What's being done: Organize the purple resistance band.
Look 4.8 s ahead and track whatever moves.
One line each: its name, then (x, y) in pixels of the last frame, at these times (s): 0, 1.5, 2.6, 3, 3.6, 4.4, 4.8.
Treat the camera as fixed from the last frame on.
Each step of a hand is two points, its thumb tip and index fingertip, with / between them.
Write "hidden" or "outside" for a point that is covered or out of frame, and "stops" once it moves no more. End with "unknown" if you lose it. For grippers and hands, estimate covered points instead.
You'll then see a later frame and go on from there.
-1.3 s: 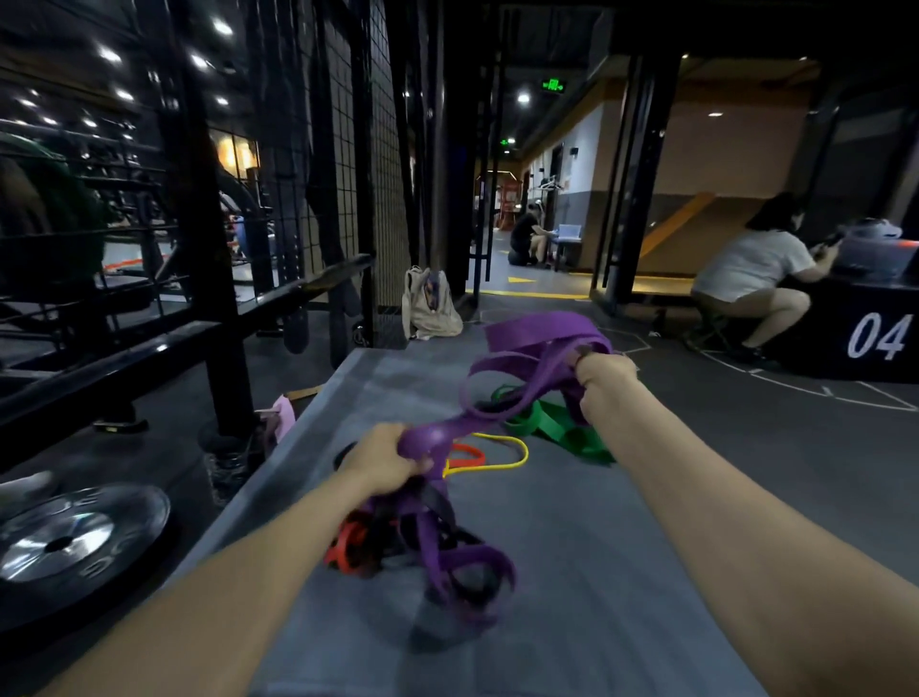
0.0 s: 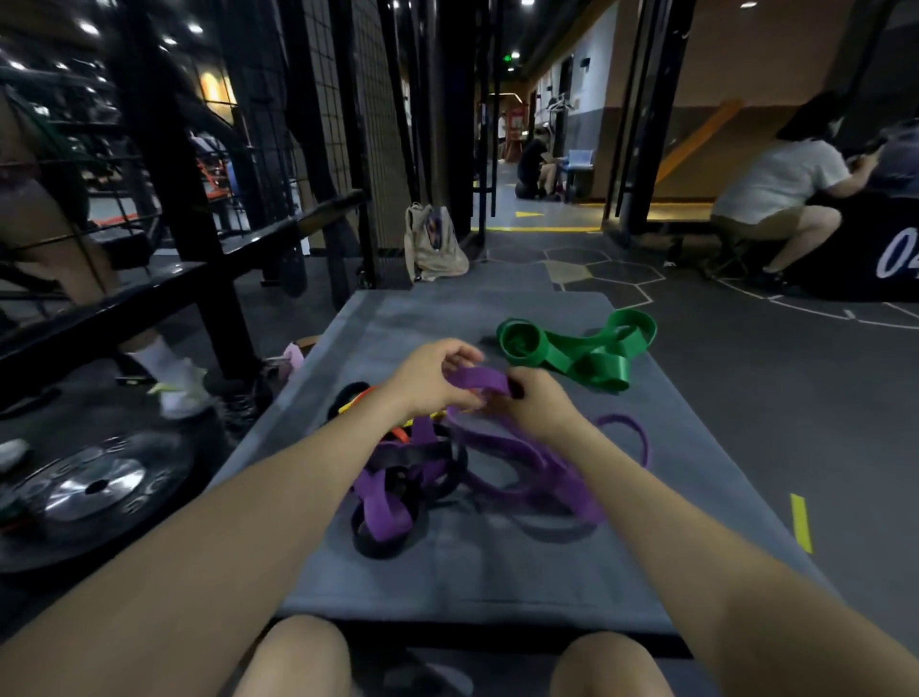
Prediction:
purple resistance band: (517, 453) (516, 455) (499, 431) (508, 428) (525, 446) (576, 448) (570, 444)
black resistance band: (409, 481) (370, 514) (392, 505) (386, 530) (321, 438) (320, 490) (288, 468)
red resistance band: (381, 420) (381, 420) (381, 420) (381, 420) (381, 420) (361, 405) (315, 445)
left hand: (479, 410)/(480, 365) (380, 528)/(376, 494) (392, 521)/(384, 475) (415, 466)/(398, 468) (287, 396)/(283, 404) (331, 433)/(354, 403) (243, 412)/(276, 397)
right hand: (486, 399)/(502, 404) (389, 468)/(384, 462) (452, 476)/(453, 470) (492, 480)/(487, 473) (585, 443)/(577, 440) (434, 401)/(448, 408) (547, 366)/(562, 369)

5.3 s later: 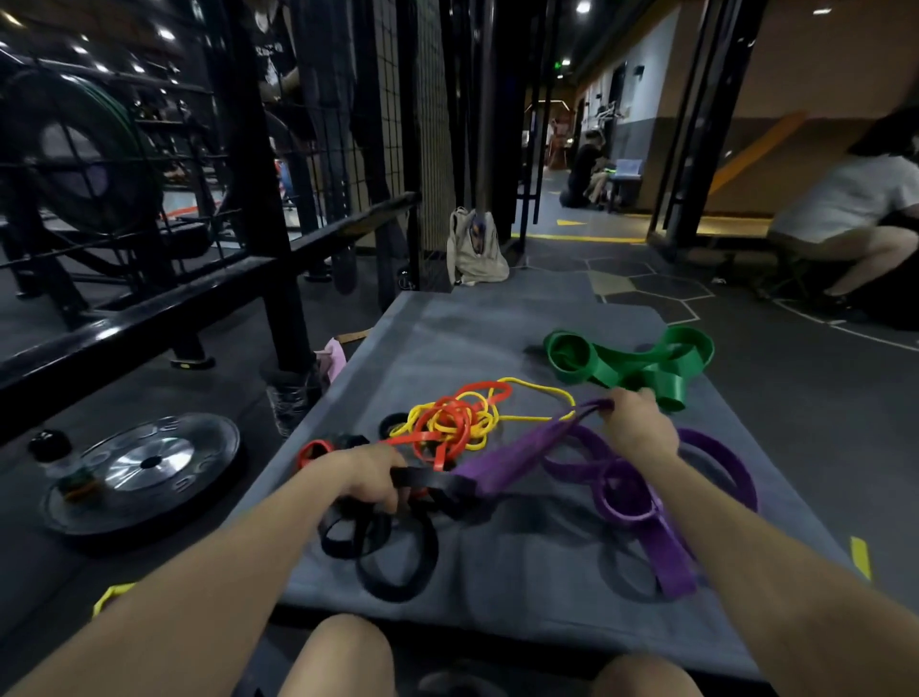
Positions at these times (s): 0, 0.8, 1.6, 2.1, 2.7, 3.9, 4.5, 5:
purple resistance band: (620, 481) (643, 491) (642, 478) (651, 501) (659, 498) (660, 492) (650, 501) (643, 508)
black resistance band: (391, 517) (401, 538) (427, 508) (451, 476) (460, 481) (458, 495) (455, 490) (456, 503)
red resistance band: (438, 424) (438, 424) (443, 409) (421, 400) (462, 400) (424, 430) (374, 439) (374, 439)
thin yellow resistance band: (477, 414) (477, 414) (490, 396) (470, 388) (495, 399) (471, 392) (449, 404) (449, 404)
left hand: (393, 511)/(403, 502) (446, 507)/(432, 523) (435, 432)/(445, 418) (404, 416)/(394, 403) (443, 442)/(467, 432) (453, 416)/(455, 390) (522, 460)/(497, 456) (476, 458)/(486, 433)
right hand: (611, 408)/(611, 402) (475, 460)/(472, 451) (506, 440)/(513, 437) (553, 417)/(557, 418) (543, 423)/(544, 425) (534, 455)/(545, 460) (507, 433)/(527, 445) (482, 424)/(491, 422)

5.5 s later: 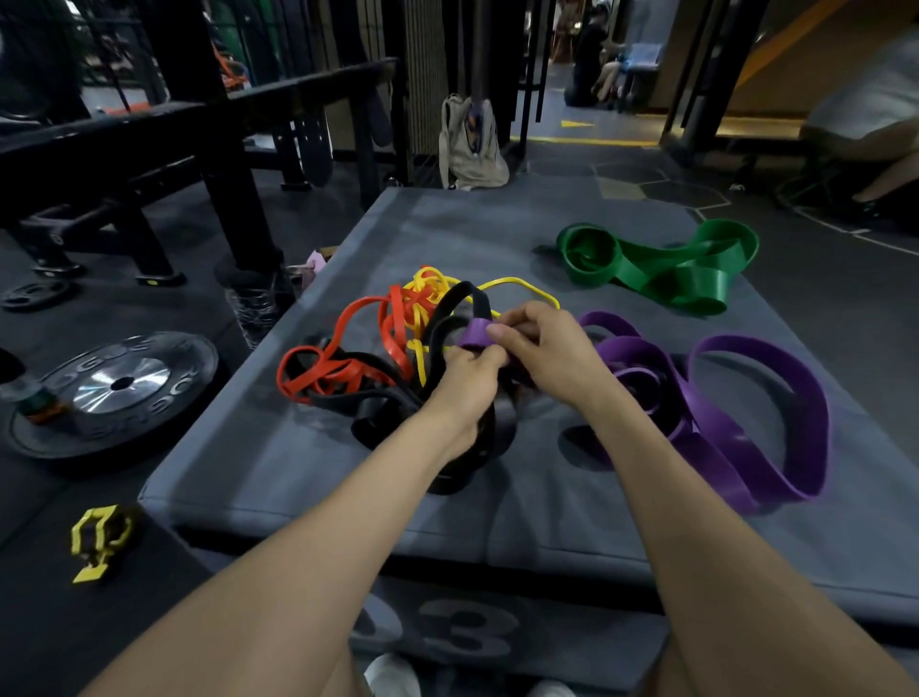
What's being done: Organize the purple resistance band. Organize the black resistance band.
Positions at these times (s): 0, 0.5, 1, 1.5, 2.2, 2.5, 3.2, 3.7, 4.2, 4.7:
purple resistance band: (696, 410) (698, 416) (684, 406) (695, 407) (658, 382) (668, 371) (757, 328) (694, 337) (715, 350) (715, 350)
black resistance band: (452, 402) (453, 444) (431, 364) (400, 390) (411, 366) (413, 362) (467, 347) (463, 359) (458, 375) (467, 395)
red resistance band: (356, 349) (356, 349) (356, 349) (356, 349) (356, 349) (356, 349) (356, 349) (356, 349) (356, 349) (379, 351)
left hand: (504, 351)/(508, 346) (547, 384)/(562, 386) (424, 246)/(449, 256) (326, 278)/(315, 271) (519, 309)/(509, 316) (528, 309)/(520, 318) (589, 276)/(575, 290) (594, 313)/(586, 312) (578, 403)/(550, 407) (344, 369)/(286, 344)
right hand: (488, 326)/(493, 325) (559, 284)/(550, 308) (561, 315)/(565, 341) (607, 301)/(606, 311) (598, 429)/(699, 381) (589, 397)/(681, 387) (819, 257)/(814, 240) (695, 306)/(711, 280) (536, 322)/(536, 324) (537, 272)/(525, 254)

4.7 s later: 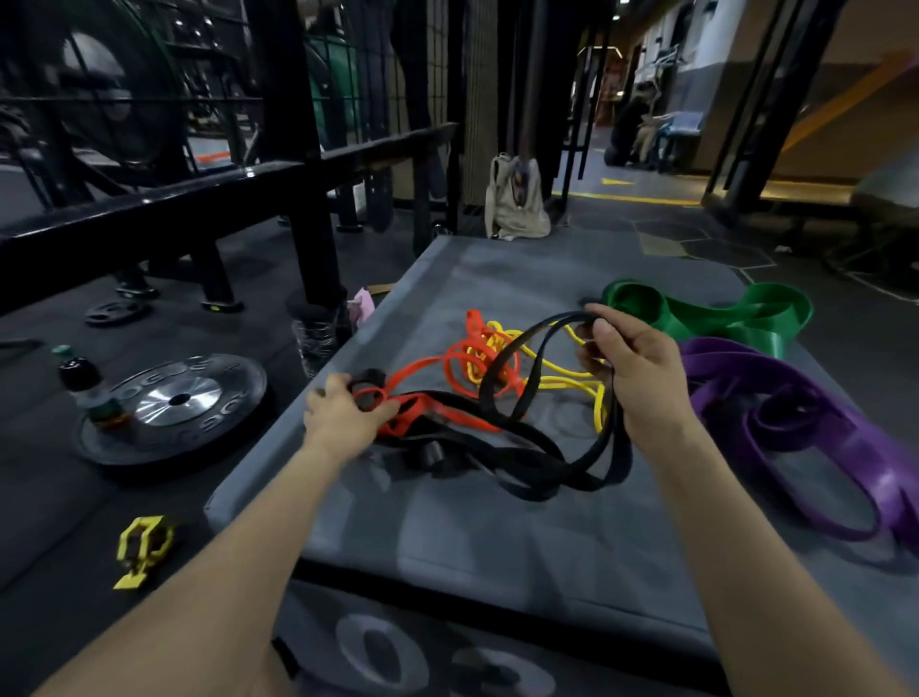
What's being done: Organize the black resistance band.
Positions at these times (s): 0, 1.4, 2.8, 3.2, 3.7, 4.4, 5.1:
black resistance band: (517, 438) (499, 446) (478, 448) (505, 442) (491, 458) (468, 457) (468, 457)
red resistance band: (431, 388) (415, 382) (411, 355) (405, 363) (409, 363) (414, 357) (381, 351)
left hand: (401, 403)/(348, 375) (362, 348)/(383, 382) (370, 310)/(398, 314) (352, 324)/(356, 341) (358, 318)/(365, 325) (383, 342)/(385, 338) (352, 320)/(393, 320)
right hand: (596, 325)/(584, 307) (594, 318)/(584, 302) (503, 368)/(485, 373) (548, 379)/(541, 392) (478, 394)/(479, 393) (472, 333)/(473, 344) (396, 335)/(395, 349)

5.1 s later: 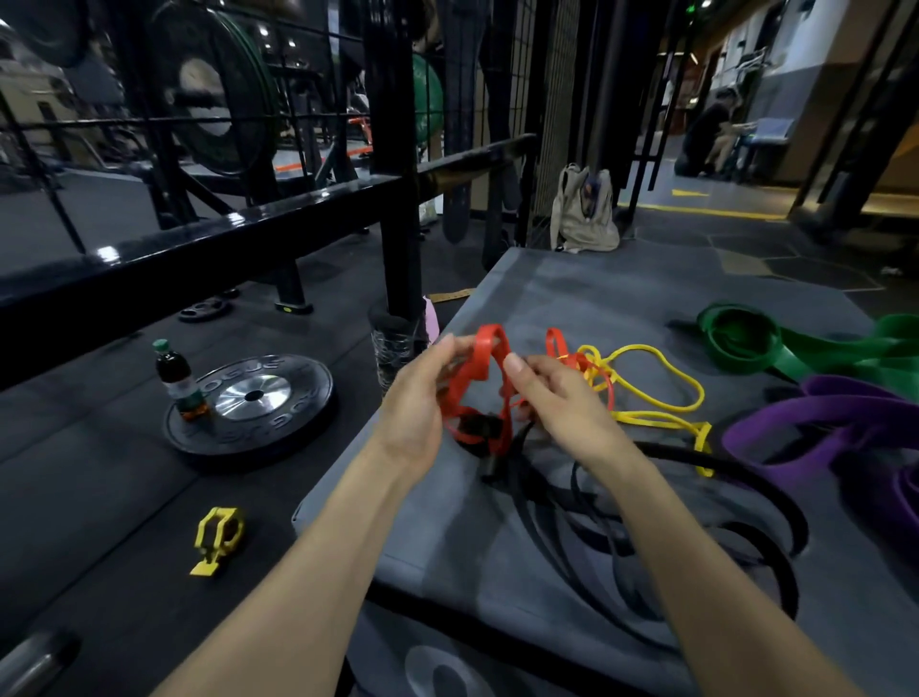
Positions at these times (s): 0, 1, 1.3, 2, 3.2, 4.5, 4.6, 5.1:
black resistance band: (603, 517) (603, 517) (603, 517) (603, 517) (604, 521) (586, 511) (585, 514) (604, 503)
red resistance band: (485, 377) (499, 409) (491, 417) (477, 457) (501, 415) (541, 372) (561, 374) (582, 371)
thin yellow resistance band: (632, 391) (632, 391) (632, 391) (632, 391) (632, 391) (621, 392) (588, 395) (638, 396)
left hand: (454, 341)/(498, 344) (437, 354)/(432, 346) (403, 415)/(353, 408) (436, 463)/(441, 429) (394, 373)/(395, 423) (464, 386)/(468, 393) (470, 394)/(460, 409) (468, 363)/(440, 379)
right hand: (504, 361)/(495, 374) (592, 395)/(564, 378) (593, 410)/(560, 398) (502, 425)/(496, 402) (556, 373)/(558, 373) (573, 343)/(564, 364) (598, 348)/(600, 351) (604, 362)/(605, 332)

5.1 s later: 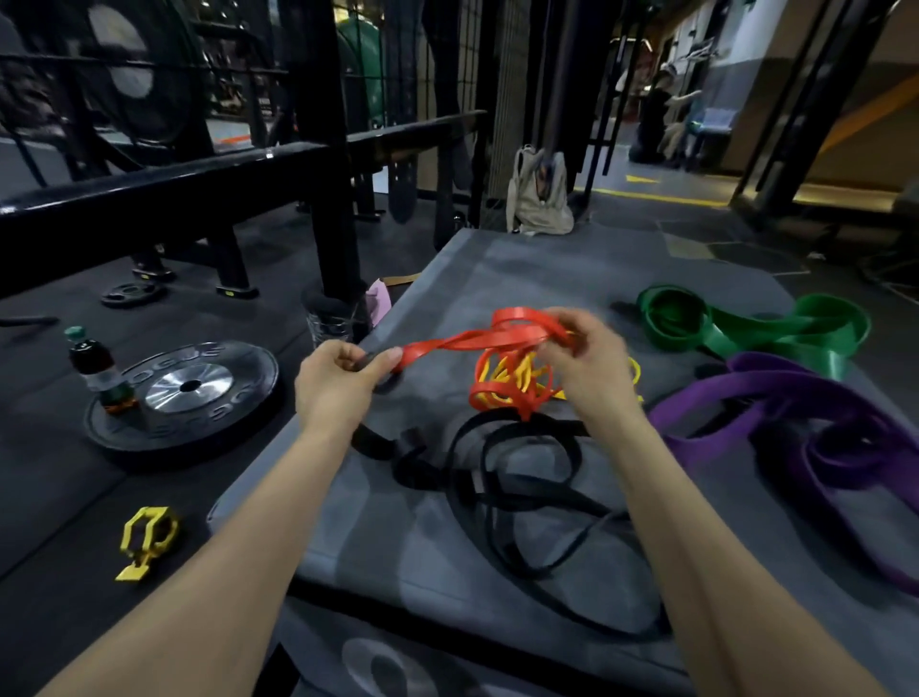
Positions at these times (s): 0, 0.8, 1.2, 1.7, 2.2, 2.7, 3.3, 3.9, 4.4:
black resistance band: (517, 489) (532, 495) (529, 486) (531, 491) (560, 505) (526, 505) (367, 363) (412, 287) (487, 351)
red resistance band: (505, 352) (497, 397) stops
thin yellow resistance band: (546, 377) (619, 416) stops
left hand: (398, 346)/(368, 364) (500, 449)/(454, 419) (484, 474)/(468, 433) (470, 388)/(457, 378) (476, 148)/(502, 93) (581, 439)/(495, 269) (363, 193)/(370, 244) (264, 73)/(286, 110) (480, 223)/(473, 252)
right hand: (535, 343)/(537, 312) (540, 493)/(551, 456) (586, 512)/(566, 474) (586, 484)/(579, 441) (620, 447)/(612, 420) (604, 402)/(612, 393) (517, 432)/(501, 345) (712, 217)/(693, 198) (616, 184)/(626, 185)

